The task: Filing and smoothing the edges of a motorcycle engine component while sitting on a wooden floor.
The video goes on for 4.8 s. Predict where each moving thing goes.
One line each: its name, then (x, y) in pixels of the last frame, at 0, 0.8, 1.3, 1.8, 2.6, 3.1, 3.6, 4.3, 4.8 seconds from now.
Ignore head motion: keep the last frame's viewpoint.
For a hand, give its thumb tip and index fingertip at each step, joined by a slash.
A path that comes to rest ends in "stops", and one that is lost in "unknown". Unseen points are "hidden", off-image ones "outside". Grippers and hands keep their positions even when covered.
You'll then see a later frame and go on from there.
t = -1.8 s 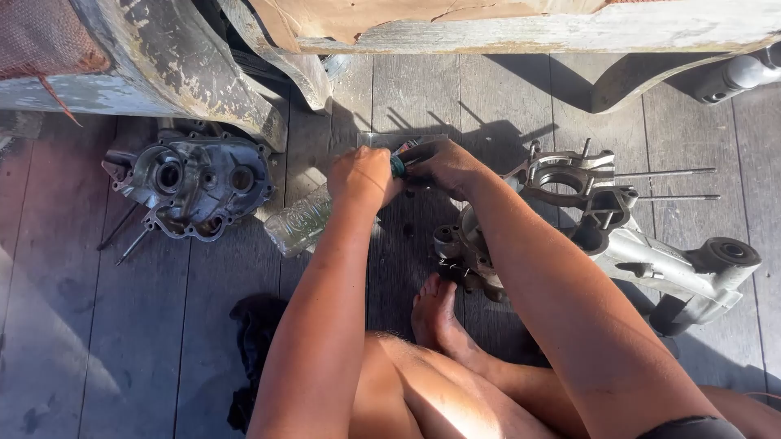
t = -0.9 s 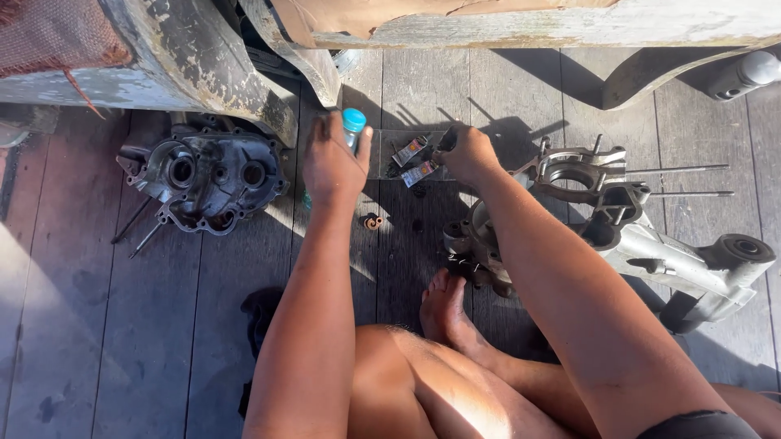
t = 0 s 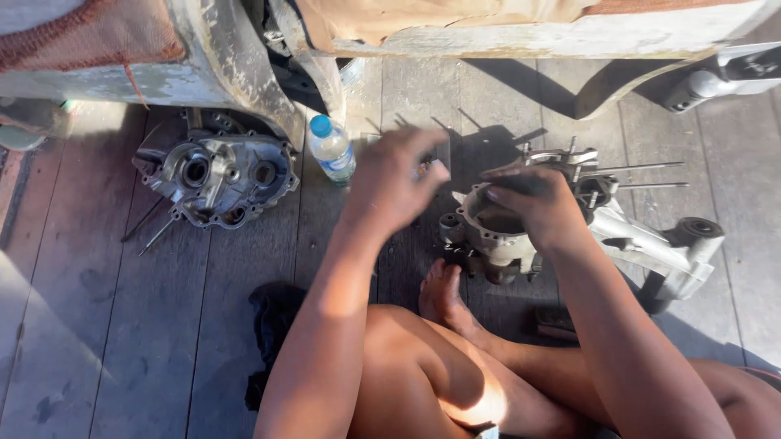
small metal bolt: hidden (588, 317) (576, 312) (587, 320) (615, 355) (608, 357) (631, 386) (608, 362) (612, 372)
dark wooden-handled wire brush: (555, 324) (555, 324) (558, 309) (665, 333) (601, 339) (597, 343) (620, 375) (598, 326) (629, 347)
left hand: (441, 169)/(447, 137) (586, 345)/(599, 304) (576, 340)/(586, 298) (586, 347)/(599, 302) (610, 374)/(627, 333) (608, 367)/(620, 331) (622, 401)/(646, 368) (610, 382)/(613, 342) (608, 379)/(627, 345)
right hand: (482, 191)/(482, 177) (582, 312)/(587, 301) (599, 323)/(593, 314) (686, 331)/(648, 338) (642, 330)/(605, 334) (642, 334)/(601, 325) (680, 365)/(606, 354) (606, 329)/(590, 328) (590, 371)/(581, 336)

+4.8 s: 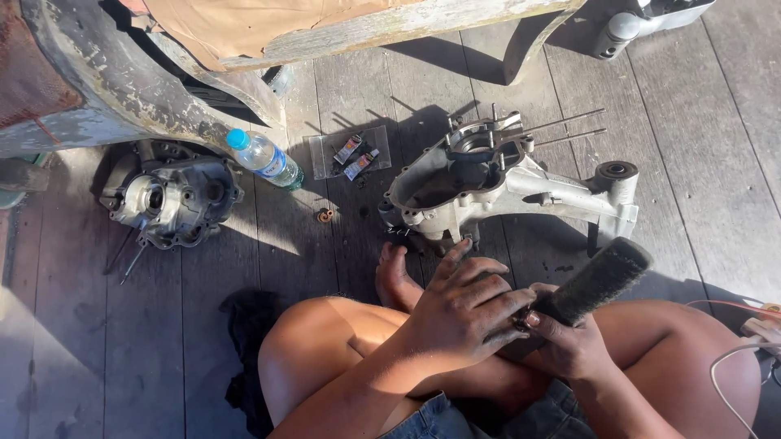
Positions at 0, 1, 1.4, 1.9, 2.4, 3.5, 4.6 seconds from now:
small metal bolt: (522, 318) (516, 308) (501, 300) (526, 317) (539, 331) (517, 313) hidden
dark wooden-handled wire brush: (578, 296) (538, 294) (559, 283) (532, 285) (563, 318) (533, 303) (540, 309)
left hand: (522, 326)/(532, 291) (519, 325)/(517, 292) (505, 308)/(499, 277) (534, 337)/(527, 298) (548, 352)/(545, 309) (519, 329)/(520, 295) (519, 338)/(520, 302)
right hand: (537, 324)/(529, 292) (544, 272)/(521, 289) (576, 261)/(558, 276) (515, 290)/(514, 298) (509, 334)/(504, 299) (538, 277)/(518, 295) (548, 288)/(524, 292)

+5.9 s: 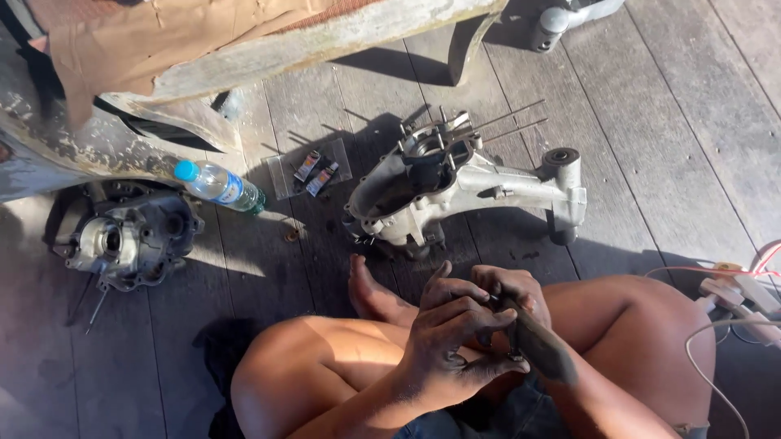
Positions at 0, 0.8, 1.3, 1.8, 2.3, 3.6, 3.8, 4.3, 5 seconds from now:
small metal bolt: (512, 341) hidden hidden (507, 339) (502, 338) (492, 332) (497, 333) (494, 319) (491, 299)
dark wooden-handled wire brush: (532, 335) (525, 331) (537, 338) (533, 353) (528, 354) (539, 323) (505, 307) (522, 316) (528, 309)
left hand: (526, 365)/(513, 323) (529, 366)/(518, 328) (532, 369)/(525, 331) (515, 354)/(507, 320) (508, 351)/(502, 321) (494, 348)/(491, 315) (504, 349)/(497, 316) (525, 359)/(520, 341) (494, 316)/(498, 294)
right hand: (532, 298)/(497, 311) (524, 294)/(503, 306) (526, 304)/(491, 316) (531, 311)/(503, 319) (526, 309)/(504, 319) (543, 293)/(519, 304) (509, 279)/(488, 295) (535, 279)/(513, 291) (524, 285)/(516, 294)

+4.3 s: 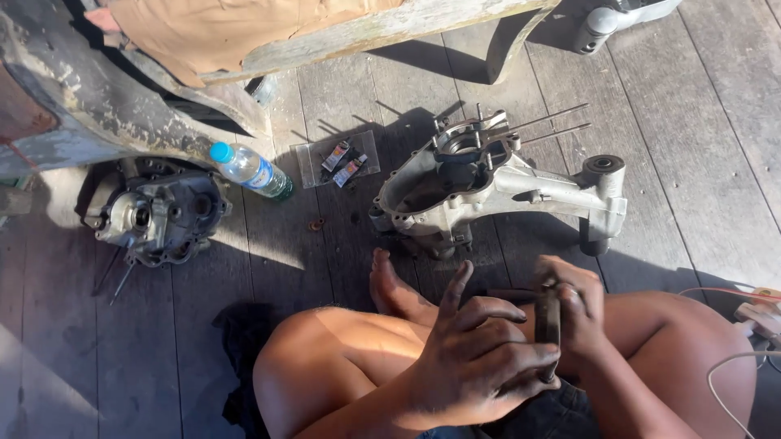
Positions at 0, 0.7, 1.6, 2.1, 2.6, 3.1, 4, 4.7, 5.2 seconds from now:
small metal bolt: (522, 324) (518, 304) (517, 297) (509, 306) (522, 297) (519, 302) (510, 291) (516, 302) (524, 305)
dark wooden-handled wire brush: (547, 323) (554, 316) (555, 290) (537, 301) (540, 313) (538, 334) (547, 316) (534, 303) (543, 325)
left hand: (552, 368)/(551, 350) (520, 322)/(527, 299) (519, 309)/(525, 291) (523, 315)/(525, 298) (518, 317)/(522, 302) (518, 323)/(519, 312) (505, 311)/(507, 304) (518, 319)/(519, 313) (518, 324)/(518, 323)
right hand: (566, 288)/(538, 297) (552, 292)/(542, 301) (576, 279)/(540, 284) (567, 303)/(543, 287) (566, 306)/(537, 286) (567, 316)/(529, 297) (569, 295)/(534, 280) (551, 283)/(525, 277) (549, 285)/(528, 289)

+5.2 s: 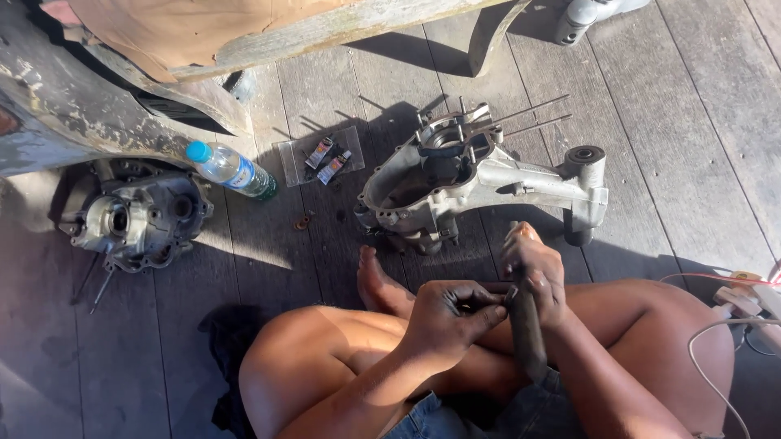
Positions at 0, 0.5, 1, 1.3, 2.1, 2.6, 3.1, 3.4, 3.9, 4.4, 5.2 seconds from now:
dark wooden-handled wire brush: (525, 315) (527, 320) (529, 316) (529, 309) (530, 329) (522, 329) (512, 313) (511, 323) (517, 322) (521, 329) (525, 331)
right hand: (529, 274)/(510, 280) (531, 283)/(517, 263) (542, 283)/(531, 255) (540, 275)/(533, 254) (533, 272)/(525, 248) (532, 294)/(514, 271) (518, 276)/(513, 252) (517, 294)/(505, 262) (523, 293)/(510, 260) (526, 292)/(508, 276) (525, 299)/(507, 265)

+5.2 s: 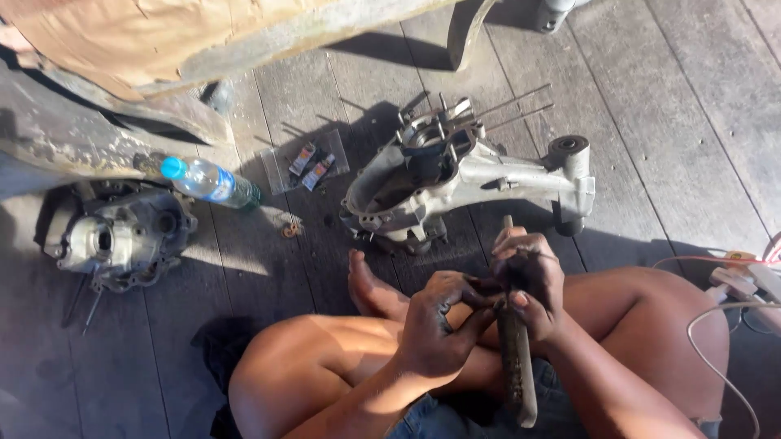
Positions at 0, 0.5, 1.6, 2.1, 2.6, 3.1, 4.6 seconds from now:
dark wooden-handled wire brush: (515, 327) (517, 322) (511, 310) (510, 296) (512, 313) (521, 329) (514, 298)
left hand: (489, 318)/(485, 308) (490, 313)/(490, 308) (490, 313)/(489, 306) (493, 317)/(491, 307) (493, 317)/(490, 313) (492, 324)/(488, 316) (498, 322)/(501, 298)
right hand: (512, 295)/(494, 261) (515, 272)/(500, 236) (509, 266)/(499, 229) (511, 252)/(499, 218) (513, 274)/(499, 232) (526, 299)/(509, 269) (519, 254)/(508, 212)

